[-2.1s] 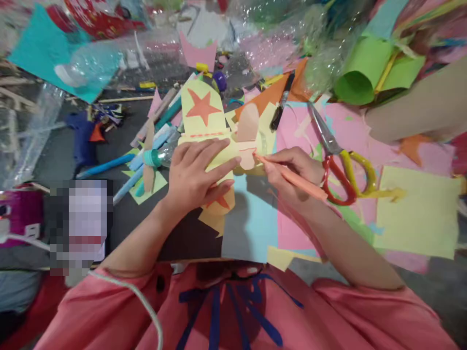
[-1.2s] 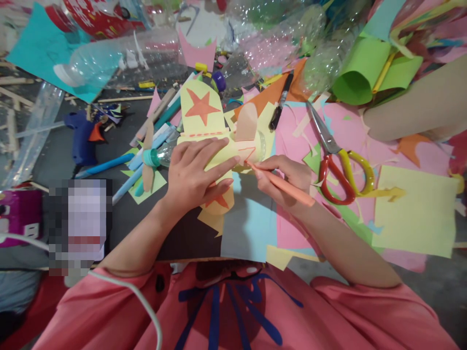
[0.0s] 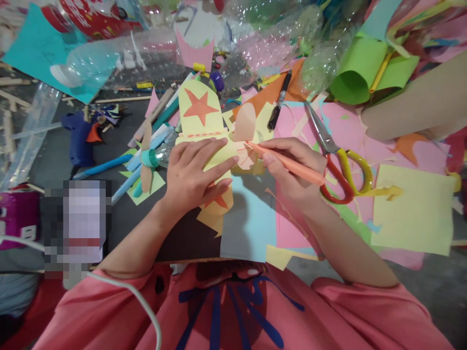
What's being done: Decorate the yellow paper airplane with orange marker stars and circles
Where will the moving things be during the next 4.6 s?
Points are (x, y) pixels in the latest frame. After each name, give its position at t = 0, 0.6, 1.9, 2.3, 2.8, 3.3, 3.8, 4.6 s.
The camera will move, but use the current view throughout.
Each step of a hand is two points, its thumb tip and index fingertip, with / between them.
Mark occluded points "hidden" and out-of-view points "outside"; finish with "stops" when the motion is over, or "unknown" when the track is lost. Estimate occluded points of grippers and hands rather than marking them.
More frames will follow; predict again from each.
orange marker: (287, 163) (286, 161) (282, 178) (289, 160) (287, 160) (294, 168) (297, 172) (279, 174)
right hand: (262, 155)/(254, 152) (257, 152)/(251, 151) (253, 169)/(247, 177) (262, 152)/(255, 147) (260, 154)/(252, 151) (264, 157)/(258, 166) (264, 161)/(262, 174) (255, 168)/(244, 165)

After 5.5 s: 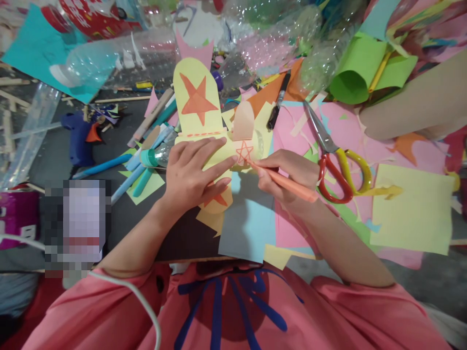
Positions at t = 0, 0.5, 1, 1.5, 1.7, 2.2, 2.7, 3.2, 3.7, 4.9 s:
orange marker: (285, 182) (287, 183) (313, 167) (299, 139) (298, 140) (300, 141) (300, 140) (296, 139) (293, 143) (292, 140)
right hand: (258, 169)/(249, 178) (265, 167)/(258, 180) (285, 156)/(272, 150) (246, 123)/(254, 142) (247, 129)/(255, 143) (249, 134)/(260, 142) (245, 135)/(261, 143) (244, 135)/(268, 152) (241, 138)/(263, 155) (242, 137)/(262, 153)

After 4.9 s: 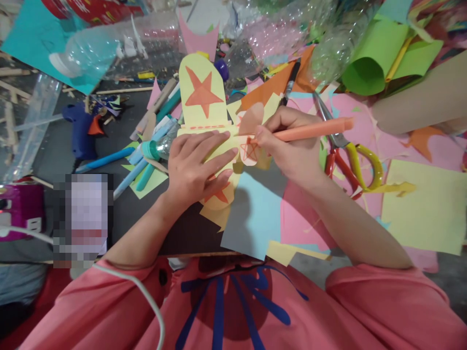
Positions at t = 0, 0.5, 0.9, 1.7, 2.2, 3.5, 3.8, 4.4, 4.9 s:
orange marker: (303, 131) (305, 139) (296, 138) (310, 130) (295, 127) (299, 121) (296, 124) (364, 99) (298, 148)
right hand: (249, 129)/(270, 146) (240, 132)/(264, 141) (240, 131)/(263, 149) (252, 135)/(262, 130) (245, 145)/(252, 152) (249, 136)/(255, 143) (244, 139)/(253, 146) (286, 112)/(285, 118) (258, 144)/(256, 148)

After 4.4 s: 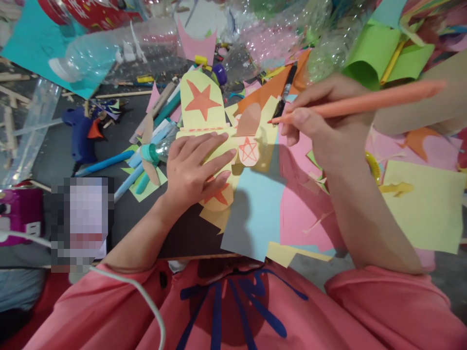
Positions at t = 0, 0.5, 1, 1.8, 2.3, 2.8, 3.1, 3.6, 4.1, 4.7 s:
orange marker: (358, 104) (296, 150) (313, 149) (304, 154) (302, 152) (310, 150) (303, 151) (309, 150) (306, 151) (292, 167)
right hand: (283, 116)/(282, 121) (256, 147)/(254, 151) (271, 142)/(269, 148) (259, 150)/(260, 158) (259, 147)/(258, 154) (265, 144)/(263, 151) (262, 147)/(261, 154) (266, 144)/(265, 153) (263, 145)/(264, 154) (256, 160)/(251, 162)

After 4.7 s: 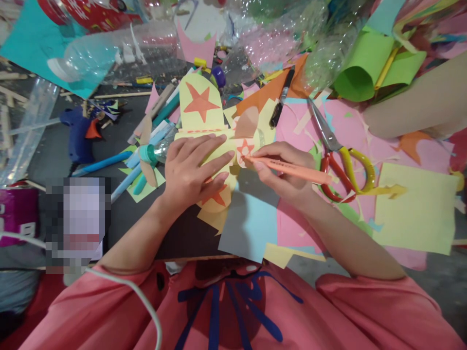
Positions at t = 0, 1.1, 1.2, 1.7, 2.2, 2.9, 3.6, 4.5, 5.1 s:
orange marker: (289, 169) (280, 181) (279, 182) (284, 178) (287, 177) (284, 179) (291, 173) stops
right hand: (254, 162)/(249, 164) (246, 164)/(243, 174) (247, 164)/(244, 174) (249, 163)/(248, 169) (252, 162)/(251, 169) stops

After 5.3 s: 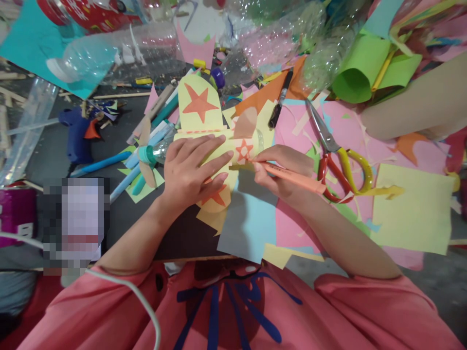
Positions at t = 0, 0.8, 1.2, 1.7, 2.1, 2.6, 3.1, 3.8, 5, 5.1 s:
orange marker: (288, 175) (289, 175) (292, 171) (292, 172) (291, 173) (291, 173) (301, 164) (288, 164) stops
right hand: (253, 162)/(251, 172) (255, 160)/(251, 171) (257, 159)/(255, 170) (259, 159)/(253, 170) (258, 160)/(255, 171) (257, 160)/(255, 172) (261, 154)/(259, 160) (252, 158)/(246, 161) (256, 158)/(253, 155) (256, 158)/(252, 158)

